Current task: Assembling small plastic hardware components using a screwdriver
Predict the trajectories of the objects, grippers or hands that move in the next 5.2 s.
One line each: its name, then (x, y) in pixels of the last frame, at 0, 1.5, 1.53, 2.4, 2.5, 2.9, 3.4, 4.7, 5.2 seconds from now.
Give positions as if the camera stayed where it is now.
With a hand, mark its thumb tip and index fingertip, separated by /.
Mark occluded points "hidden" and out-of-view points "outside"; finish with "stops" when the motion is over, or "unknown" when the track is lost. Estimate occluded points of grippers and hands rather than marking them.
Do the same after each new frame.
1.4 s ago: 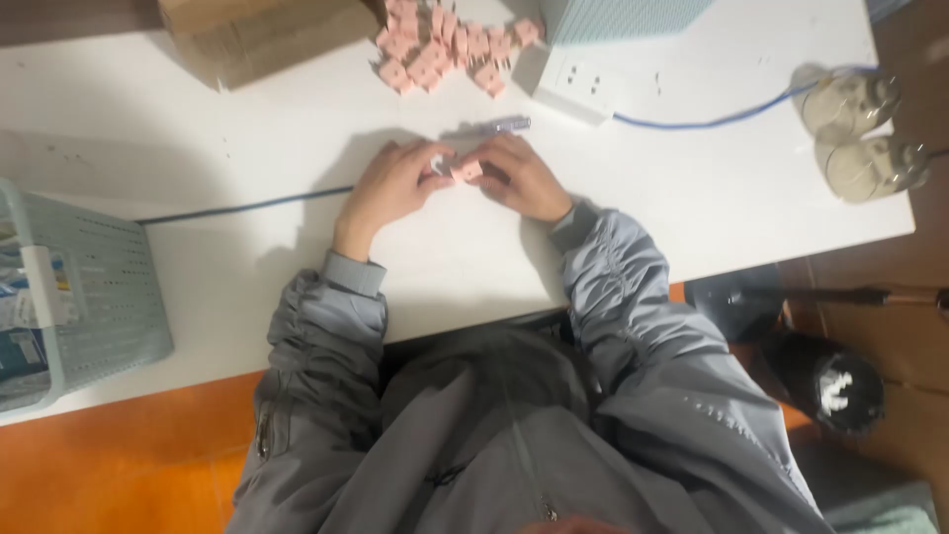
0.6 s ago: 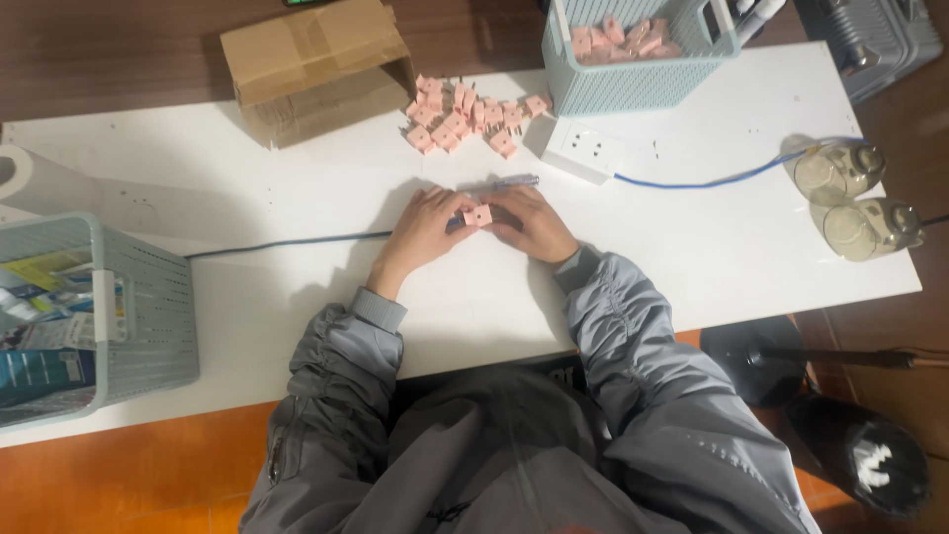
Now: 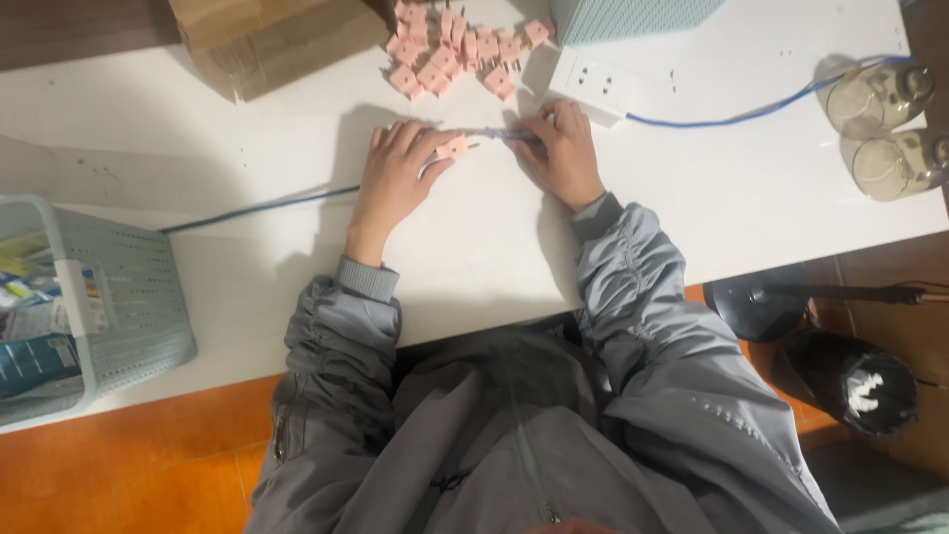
pink two-pin plug body: (454, 148) (466, 167) (466, 166) (473, 174) (472, 173) hidden hidden (477, 177) (474, 175)
pink plug cover: (452, 147) (465, 166) (464, 164) (471, 172) (470, 171) hidden hidden (477, 175) (474, 174)
clear-handled screwdriver: (504, 133) (494, 138) (494, 137) (483, 156) (483, 153) (481, 154) (478, 156) (487, 150) (480, 159)
left hand: (450, 159)/(452, 135) (473, 179)/(462, 163) (472, 179)/(461, 163) (473, 189)/(462, 173) stops
right hand: (506, 143)/(518, 126) (507, 140)/(501, 112) (506, 140)/(500, 113) (492, 153)/(473, 132) (492, 150)/(474, 133) (461, 160)/(456, 152) (475, 158)/(470, 141) (488, 157)/(477, 130) (475, 162)/(468, 141)

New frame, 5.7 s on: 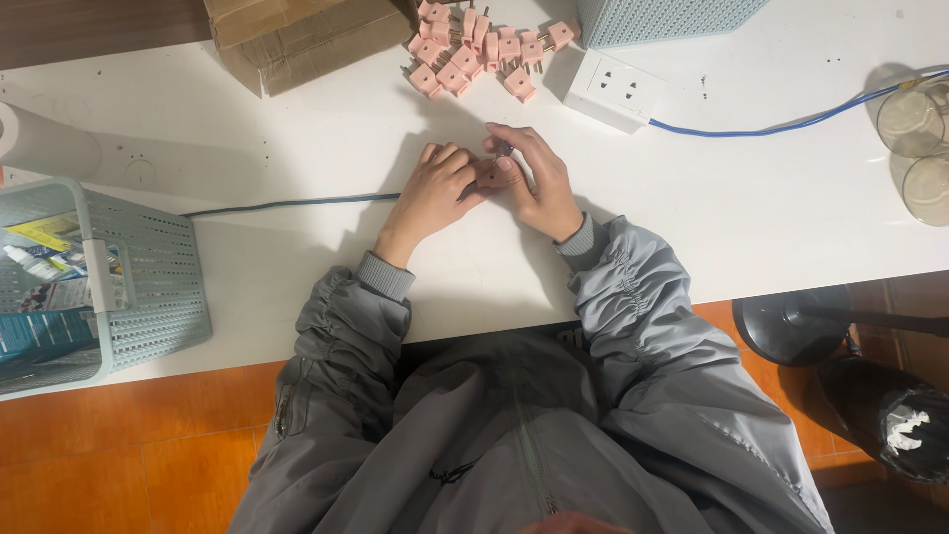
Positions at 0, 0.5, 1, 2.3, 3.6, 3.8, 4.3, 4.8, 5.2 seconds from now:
pink two-pin plug body: (488, 175) (488, 176) (489, 177) (487, 175) (495, 170) (487, 163) (447, 139) (417, 125) (418, 126)
pink plug cover: (488, 174) (488, 175) (489, 176) (487, 174) (493, 170) (486, 163) (445, 139) (415, 125) (416, 126)
clear-handled screwdriver: (501, 150) (500, 155) (501, 151) (505, 149) (557, 117) (569, 127) (551, 172) (555, 169) (547, 172)
dark blue cable: (294, 202) (293, 200) (294, 201) (293, 201) (296, 201) (287, 191) (265, 191) (256, 188) (257, 183)
left hand: (487, 191)/(479, 179) (492, 190)/(478, 181) (490, 190)/(475, 182) (490, 190)/(474, 183) (493, 184)/(490, 168) (478, 161)/(485, 152) (420, 125)/(437, 115) (386, 116)/(401, 115) (388, 115)/(407, 105)
right hand: (505, 158)/(491, 128) (489, 162)/(485, 132) (495, 158)/(491, 127) (500, 154)/(490, 122) (554, 119)/(556, 86) (547, 128)/(558, 96) (493, 191)/(489, 185) (502, 187)/(501, 178) (495, 196)/(492, 191)

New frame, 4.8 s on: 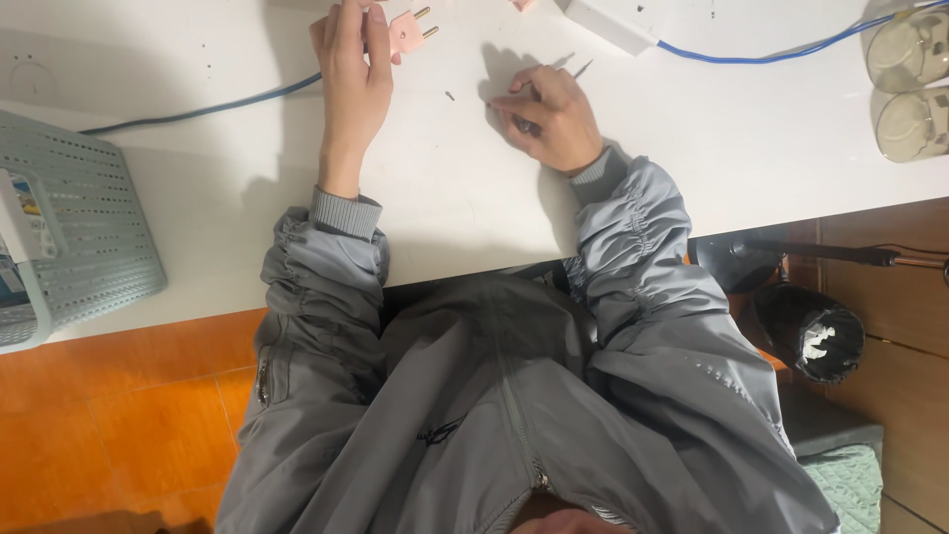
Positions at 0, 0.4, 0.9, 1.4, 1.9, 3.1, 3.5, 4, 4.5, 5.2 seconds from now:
pink two-pin plug body: (406, 33) (408, 33) (394, 27) (435, 88) (469, 128) (464, 114) stops
pink plug cover: (403, 33) (405, 32) (391, 27) (435, 86) (471, 123) (527, 62) stops
clear-handled screwdriver: (556, 95) (548, 99) (518, 91) (537, 68) (530, 93) (562, 78) (563, 50) (515, 70) (510, 75) (489, 80)
dark blue cable: (208, 108) (209, 106) (203, 112) (222, 121) (239, 134) stops
small metal screw: (449, 95) (449, 95) (452, 88) (451, 62) stops
left hand: (369, 19)/(386, 18) (371, 18)/(393, 5) (355, 12)/(369, 18) (432, 69)/(435, 52) (466, 130)/(469, 101) (475, 126)/(466, 114) (477, 123)/(472, 109) stops
right hand: (496, 115)/(495, 105) (490, 126)/(486, 120) (465, 113)/(455, 100) (463, 103)/(471, 53) (465, 141)/(472, 111) (537, 78)/(533, 42) (559, 47)/(556, 8) (522, 73)/(530, 19) (520, 76)/(522, 26) (474, 86)/(468, 57)

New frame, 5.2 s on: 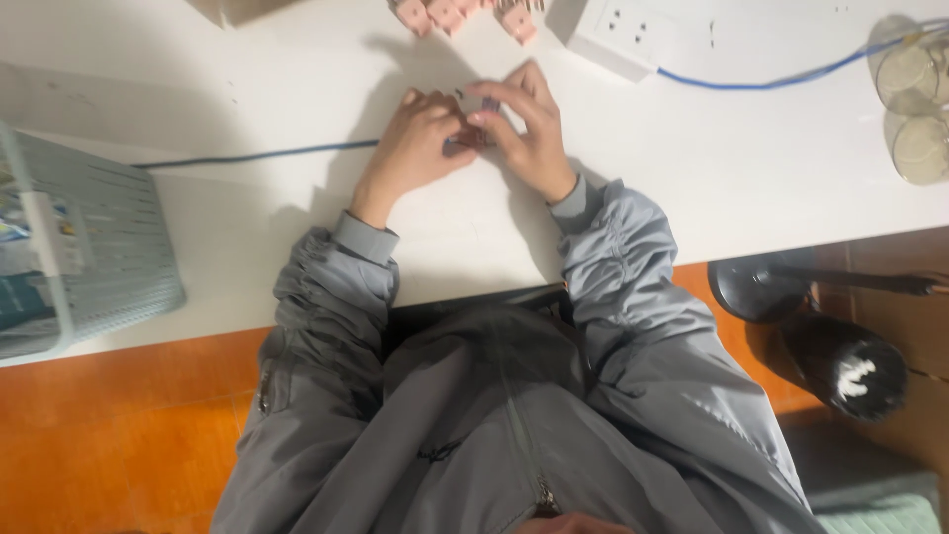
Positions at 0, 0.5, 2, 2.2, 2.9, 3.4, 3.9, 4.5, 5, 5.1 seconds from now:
clear-handled screwdriver: (489, 108) (490, 112) (573, 72) (573, 72) (544, 104) (527, 117) stops
left hand: (477, 152)/(475, 131) (480, 156)/(454, 142) (483, 107)/(478, 100) (491, 107)/(488, 90) (468, 152)/(459, 134) stops
right hand: (475, 114)/(470, 88) (488, 122)/(480, 89) (603, 58)/(600, 44) (603, 61)/(592, 51) (486, 113)/(493, 107) (474, 133)/(484, 125) stops

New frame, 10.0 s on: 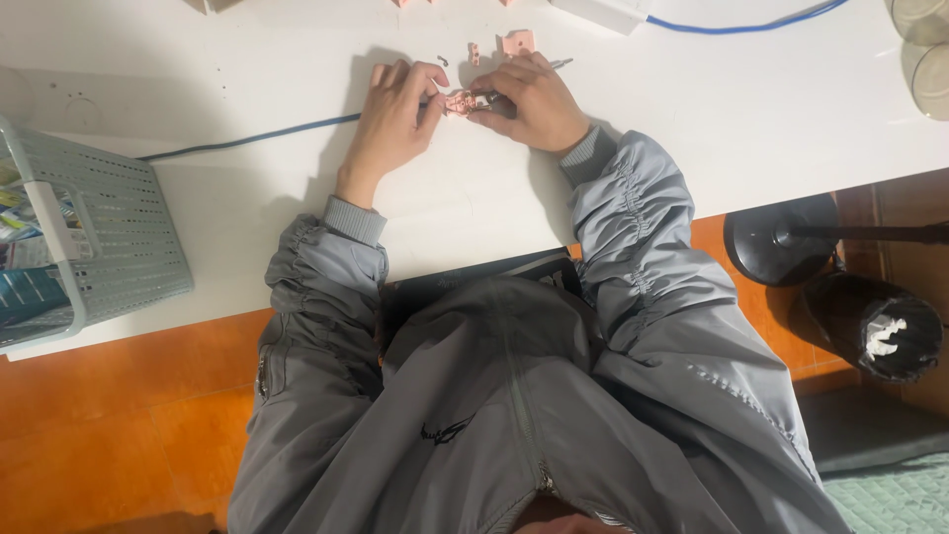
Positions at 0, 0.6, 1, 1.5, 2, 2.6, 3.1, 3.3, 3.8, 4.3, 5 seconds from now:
clear-handled screwdriver: (526, 83) (551, 15) (598, 13) (550, 27) (498, 56) (491, 55) (477, 52) (474, 55) (470, 80) (481, 81) (491, 62)
left hand: (443, 97)/(441, 87) (438, 56)/(431, 32) (475, 62)/(469, 48) (471, 109)/(462, 85) (473, 112)/(461, 98) (475, 118)/(463, 87) (472, 111)/(457, 100) (472, 112)/(446, 103) (463, 127)/(453, 108) (469, 121)/(454, 107) (468, 120)/(457, 103)
right hand: (469, 118)/(472, 92) (556, 20)/outside (584, 0)/(584, 10) (535, 28)/outside (492, 58)/(503, 9) (479, 64)/(488, 22) (478, 51)/(471, 1) (453, 70)/(456, 37) (469, 87)/(448, 59) (466, 85)/(467, 58) (486, 67)/(487, 44)

